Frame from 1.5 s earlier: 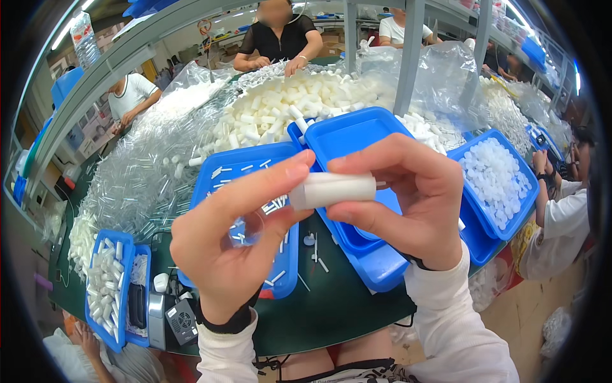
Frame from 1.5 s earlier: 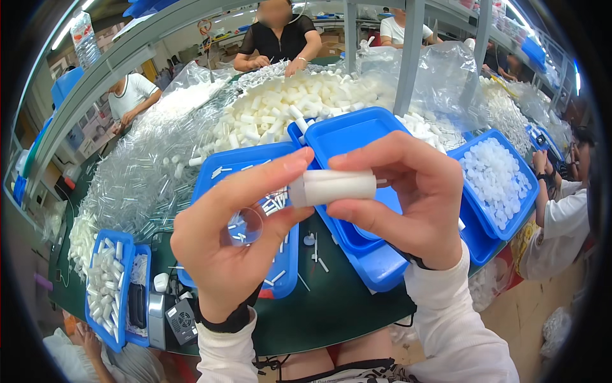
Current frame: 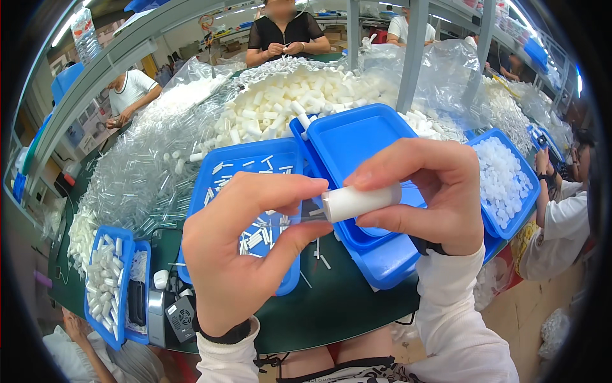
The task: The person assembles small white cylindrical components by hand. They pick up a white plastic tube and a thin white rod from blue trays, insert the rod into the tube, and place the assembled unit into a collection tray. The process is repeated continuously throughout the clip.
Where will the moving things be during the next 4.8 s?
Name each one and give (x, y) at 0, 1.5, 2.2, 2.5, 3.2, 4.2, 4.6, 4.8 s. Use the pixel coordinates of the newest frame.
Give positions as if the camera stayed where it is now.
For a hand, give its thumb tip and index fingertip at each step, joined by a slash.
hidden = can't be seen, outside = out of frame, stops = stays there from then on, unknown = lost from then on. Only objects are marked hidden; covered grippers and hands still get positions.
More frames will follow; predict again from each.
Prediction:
white cylinder with translucent end cap: (361, 200) (319, 207) (341, 204) (327, 211) (344, 362) (334, 347) stops
clear plastic tube: (308, 210) (313, 209) (338, 206) (323, 213) (344, 364) (334, 347) stops
left hand: (308, 229)/(305, 190) (319, 221)/(307, 179) (328, 218)/(328, 183) (327, 217)/(323, 182) (337, 357)/(343, 344) (327, 349)/(335, 336) (325, 352)/(333, 341) (325, 350)/(332, 346)
right hand: (363, 230)/(368, 182) (358, 214)/(350, 168) (350, 222)/(352, 183) (352, 210)/(352, 183) (359, 358)/(341, 367) (335, 354)/(329, 353) (334, 355)/(329, 350) (335, 353)/(323, 355)

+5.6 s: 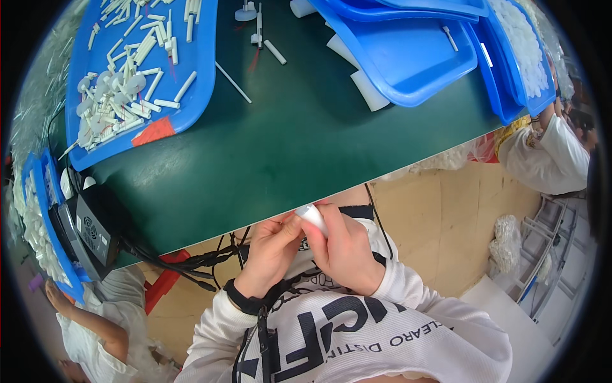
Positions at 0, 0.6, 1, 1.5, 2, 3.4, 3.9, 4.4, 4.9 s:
white cylinder with translucent end cap: (312, 218) (303, 211) (355, 244) (383, 269) (447, 189) hidden hidden hidden hidden
clear plastic tube: (312, 218) (303, 211) (353, 246) (381, 270) (446, 190) hidden hidden hidden hidden
left hand: (297, 218)/(308, 199) (298, 223)/(298, 198) (339, 266)/(325, 253) (356, 278)/(348, 269) (352, 292)/(365, 253) (129, 96)/(132, 69) (123, 92)/(117, 87) unknown
right hand: (308, 225)/(313, 206) (308, 219)/(296, 208) (364, 252)/(358, 222) (400, 278)/(414, 256) (463, 193)/(461, 181) (354, 46)/(318, 23) unknown

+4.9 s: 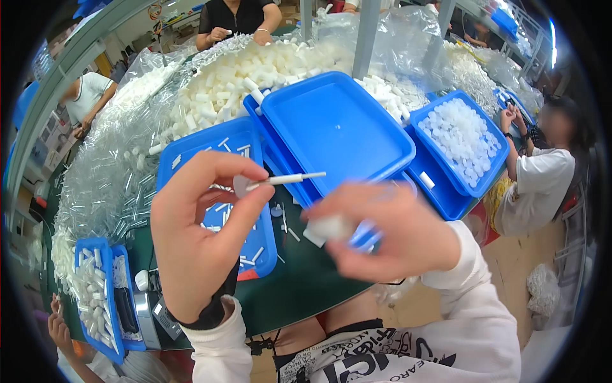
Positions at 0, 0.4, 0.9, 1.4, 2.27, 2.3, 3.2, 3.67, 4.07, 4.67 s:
translucent cap with thin white rod: (273, 181) (232, 177) (237, 174) (244, 168) (246, 181) (243, 180) (56, 257) (58, 260) (89, 250) hidden
white cylinder: (331, 227) (318, 131) (315, 149) (318, 123) (291, 173) (289, 174) (58, 222) (60, 237) (93, 228) (220, 163)
left hand: (262, 191)/(256, 175) (221, 188)/(210, 170) (223, 182)/(209, 168) (243, 195)/(226, 161) (254, 206)/(228, 153) (254, 205)/(227, 152) (69, 258)/(49, 242) (64, 248)/(50, 237) (105, 248)/(84, 225) (223, 198)/(193, 179)
right hand: (337, 249)/(326, 222) (323, 172)/(317, 121) (324, 176)/(316, 147) (322, 164)/(324, 108) (323, 190)/(328, 165) (322, 191)/(328, 164) (244, 221)/(246, 175) (155, 209)/(155, 204) (146, 188)/(168, 183) (284, 186)/(259, 131)

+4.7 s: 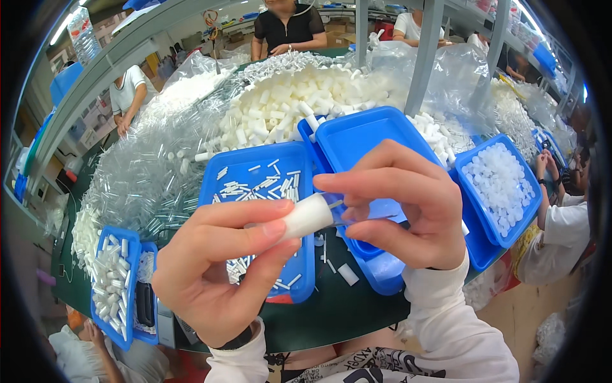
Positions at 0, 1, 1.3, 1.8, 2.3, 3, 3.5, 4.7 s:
translucent cap with thin white rod: hidden (358, 260) (350, 327) (353, 344) (349, 349) (348, 344) (350, 361) (349, 364)
white cylinder: (302, 218) (391, 265) (377, 328) (365, 344) (365, 351) (370, 343) (369, 359) (361, 364)
clear plastic tube: (361, 210) (396, 266) (380, 328) (365, 344) (365, 351) (371, 343) (369, 359) (361, 364)
left hand: (292, 242)/(270, 225) (344, 280)/(348, 245) (340, 337)/(343, 316) (339, 346)/(353, 338) (337, 354)/(343, 345) (349, 354)/(346, 346) (344, 362)/(348, 364) (339, 361)/(343, 365)
right hand: (350, 238)/(334, 183) (376, 285)/(383, 244) (366, 334)/(369, 313) (366, 349)/(366, 343) (366, 350)/(365, 346) (366, 356)/(367, 349) (365, 363)/(364, 352) (375, 366)/(366, 361)

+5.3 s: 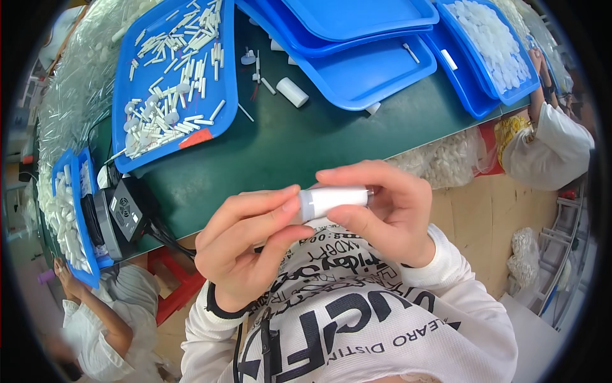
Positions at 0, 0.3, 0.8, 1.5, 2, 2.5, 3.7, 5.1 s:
translucent cap with thin white rod: (306, 205) (292, 206) (288, 198) (278, 210) (249, 83) (233, 63) (443, 141) hidden
white cylinder: (339, 201) (326, 210) (320, 203) (315, 209) (287, 91) (258, 71) (458, 153) hidden
clear plastic tube: (341, 201) (328, 210) (322, 203) (315, 209) (287, 91) (258, 71) (458, 154) hidden
left hand: (304, 224)/(294, 205) (287, 219)/(280, 207) (275, 210)/(280, 204) (279, 218)/(267, 211) (255, 132)/(235, 76) (236, 87)/(220, 52) (153, 79)/(140, 65) (132, 89)/(134, 82)
right hand: (335, 216)/(323, 182) (324, 224)/(306, 191) (320, 211)/(301, 179) (314, 212)/(302, 186) (287, 93)/(275, 90) (255, 60)/(242, 78) (468, 168)/(469, 165) (208, 79)/(222, 70)

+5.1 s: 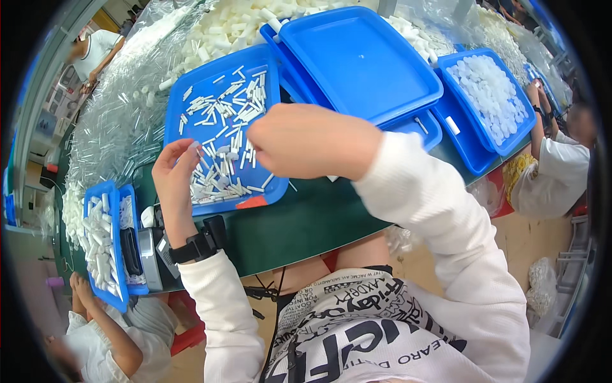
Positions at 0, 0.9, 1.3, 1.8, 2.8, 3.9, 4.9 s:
white cylinder: hidden (305, 129) (287, 98) (293, 114) (286, 129) hidden (247, 133)
translucent cap with thin white rod: (198, 147) (245, 121) (238, 123) (248, 133) (261, 142) hidden (222, 144)
left hand: (190, 146)/(189, 139) (229, 141)/(222, 120) (222, 145)/(212, 126) (232, 142)/(228, 127) (262, 151)/(253, 125) (208, 141)/(216, 122) (242, 143)/(228, 126)
right hand: (268, 156)/(276, 149) (310, 147)/(313, 124) (280, 113)/(275, 83) (290, 114)/(289, 99) (294, 132)/(288, 114) (145, 149)/(144, 149) (280, 107)/(274, 87)

